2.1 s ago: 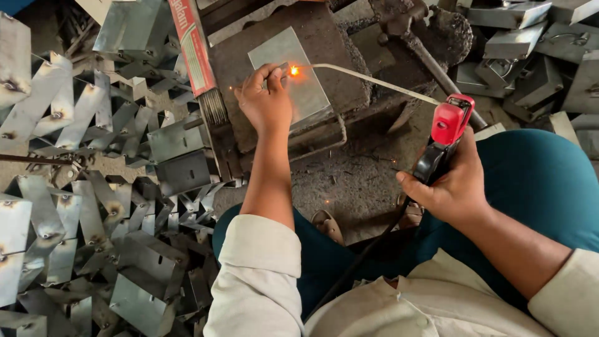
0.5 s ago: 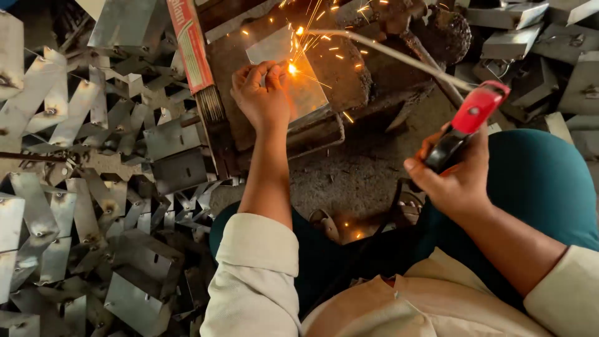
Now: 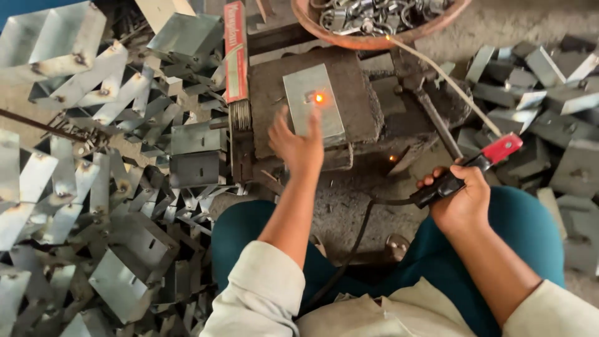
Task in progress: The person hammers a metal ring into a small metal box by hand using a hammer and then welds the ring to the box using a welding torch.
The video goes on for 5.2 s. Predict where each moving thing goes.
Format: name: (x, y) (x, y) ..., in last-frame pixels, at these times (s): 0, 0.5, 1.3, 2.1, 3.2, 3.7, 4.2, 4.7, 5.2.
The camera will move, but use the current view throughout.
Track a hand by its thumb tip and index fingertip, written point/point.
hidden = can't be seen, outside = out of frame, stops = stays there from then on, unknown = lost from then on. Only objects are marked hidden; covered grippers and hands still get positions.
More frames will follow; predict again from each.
red and black welding electrode holder: (470, 168) (459, 165) (466, 167) (477, 169) (459, 174) (458, 175) (456, 177) (453, 177) (441, 188)
small metal box with ring: (314, 103) (297, 96) (301, 94) (322, 121) (332, 111) stops
left hand: (317, 114)/(285, 106) (325, 125)/(278, 112) (270, 137)/(287, 118) (297, 159)/(279, 98) (321, 185)/(309, 161) (338, 194)/(333, 179) (341, 192)/(336, 174) (347, 189)/(342, 173) (379, 214)/(378, 196)
right hand: (455, 170)/(455, 162) (444, 163)/(444, 156) (452, 167)/(450, 162) (442, 184)/(470, 155) (423, 203)/(459, 163) (423, 203)/(456, 163) (420, 205)/(457, 163) (419, 205)/(455, 163) (423, 212)/(443, 168)

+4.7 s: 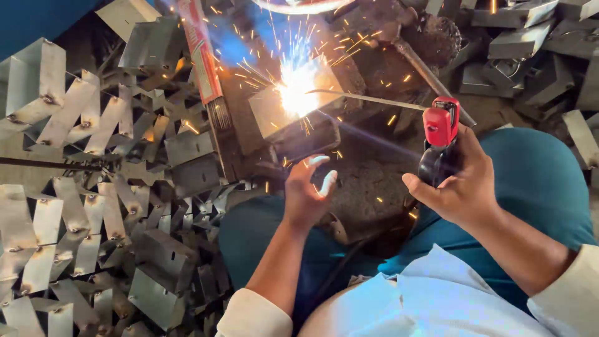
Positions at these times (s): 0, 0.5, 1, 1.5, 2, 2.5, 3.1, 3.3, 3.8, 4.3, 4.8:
red and black welding electrode holder: (438, 139) (417, 160) (323, 224) (321, 214) (322, 209) (320, 211) (322, 213) (322, 213) outside outside hidden
small metal box with ring: (296, 99) (296, 99) (296, 99) (296, 99) (296, 99) (296, 99) (296, 99) (296, 99) (296, 99) (296, 99) (355, 109)
left hand: (335, 173)/(326, 157) (380, 186)/(377, 167) (389, 182)/(389, 163) (391, 149)/(401, 148) (398, 154)/(406, 153) (395, 157)/(402, 154) (398, 163)/(402, 154) (398, 166)/(401, 153) (317, 148)/(308, 130) (303, 123)/(274, 68) (350, 122)/(374, 75)
right hand: (407, 177)/(437, 122) (402, 191)/(416, 136) (334, 242)/(318, 206) (332, 232)/(316, 197) (333, 228)/(317, 193) (331, 228)/(313, 196) (332, 231)/(315, 197) (330, 229)/(317, 194) outside outside (575, 208)/(573, 211)

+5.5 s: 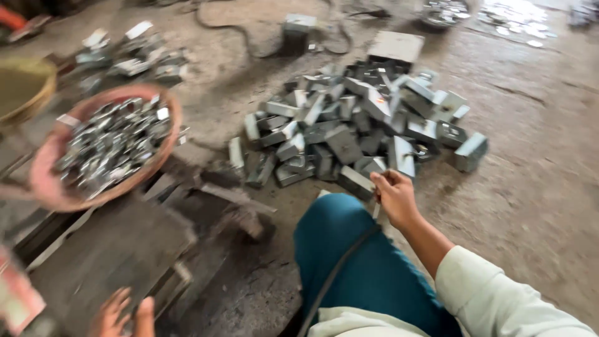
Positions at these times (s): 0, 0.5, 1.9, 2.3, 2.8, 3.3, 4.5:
small slotted metal box: outside outside outside (168, 311) (185, 268) (212, 281) (121, 334)
left hand: (151, 292)/(127, 284) outside outside (159, 270)/(129, 261) (159, 173)/(152, 178) (170, 152)/(166, 164) (167, 284)/(188, 291)
right hand: (374, 174)/(375, 184) (224, 285)/(232, 285) outside/(180, 327) (204, 291)/(210, 279) (200, 290)/(214, 288) (208, 286)/(219, 294) (221, 258)/(234, 275)

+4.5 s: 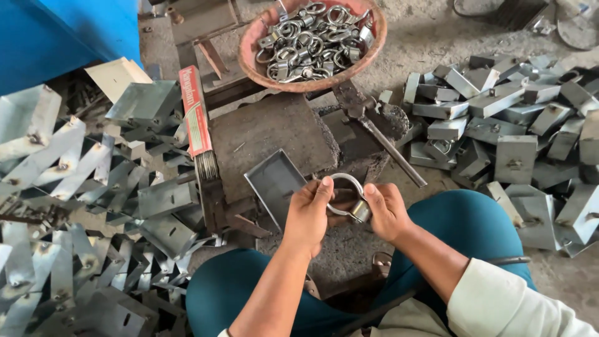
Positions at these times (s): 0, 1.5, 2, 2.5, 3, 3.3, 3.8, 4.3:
small slotted metal box: (279, 190) (282, 197) (281, 194) (292, 193) (273, 184) (274, 156) (280, 149) (280, 149)
shiny metal ring: (345, 197) (271, 177) (267, 177) (277, 177) (261, 170) (273, 149) hidden hidden
metal-handled hammer: (382, 140) hidden (319, 173) (366, 144) (357, 126) (377, 131) (385, 142) (385, 142)
left hand: (325, 179)/(333, 195) (264, 161)/(260, 161) (264, 162)/(260, 162) (263, 166)/(259, 160) (245, 165)/(241, 164) (288, 192)/(283, 187) (283, 148)/(282, 143) (276, 143)/(275, 139)
right hand: (370, 189)/(365, 209) (425, 146)/(433, 133) (349, 218)/(355, 211) (380, 210)/(390, 198) (381, 160)/(387, 151) (405, 163)/(401, 141) (436, 160)/(441, 146) (514, 264)/(518, 267)

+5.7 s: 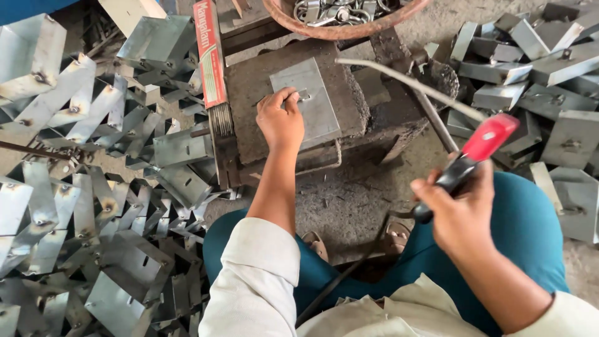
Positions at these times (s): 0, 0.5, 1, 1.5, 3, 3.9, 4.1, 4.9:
red and black welding electrode holder: (468, 161) (435, 171) (426, 171) stops
right hand: (419, 184)/(454, 155) (395, 203)/(427, 163) (390, 204)/(419, 168) (388, 204)/(419, 172) (390, 205)/(421, 168) (394, 206)/(424, 170) (393, 205)/(424, 166) (392, 202)/(422, 169)

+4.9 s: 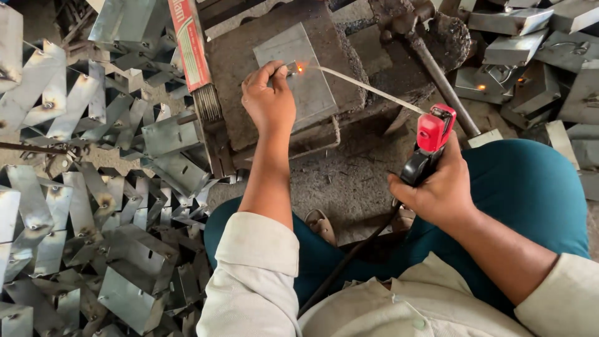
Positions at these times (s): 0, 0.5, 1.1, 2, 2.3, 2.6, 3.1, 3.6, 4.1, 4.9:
red and black welding electrode holder: (429, 143) (427, 145) (428, 144) (434, 141) (452, 132) (451, 128) (462, 126) (463, 125) (437, 135) (416, 153)
small slotted metal box: (296, 78) (296, 78) (296, 78) (296, 78) (296, 78) (296, 78) (270, 81) (271, 90) (278, 109) (284, 95)
shiny metal ring: (292, 69) (292, 69) (292, 69) (292, 69) (292, 69) (292, 69) (282, 78) (257, 75) (274, 102) hidden
left hand: (283, 70)/(281, 66) (278, 73)/(278, 66) (278, 70)/(278, 65) (272, 70)/(272, 70) (256, 76)/(257, 72) (326, 114)/(263, 110) (244, 110)/(244, 111) (236, 150)/(299, 125) (255, 149)/(228, 88) (294, 171)/(282, 153)
right hand: (391, 178)/(422, 139) (392, 181)/(423, 141) (391, 177)/(421, 131) (395, 176)/(426, 130) (416, 154)/(442, 126) (425, 137)/(441, 116) (438, 133)/(454, 119) (439, 132)/(456, 113) (408, 156)/(431, 125) (389, 181)/(411, 131)

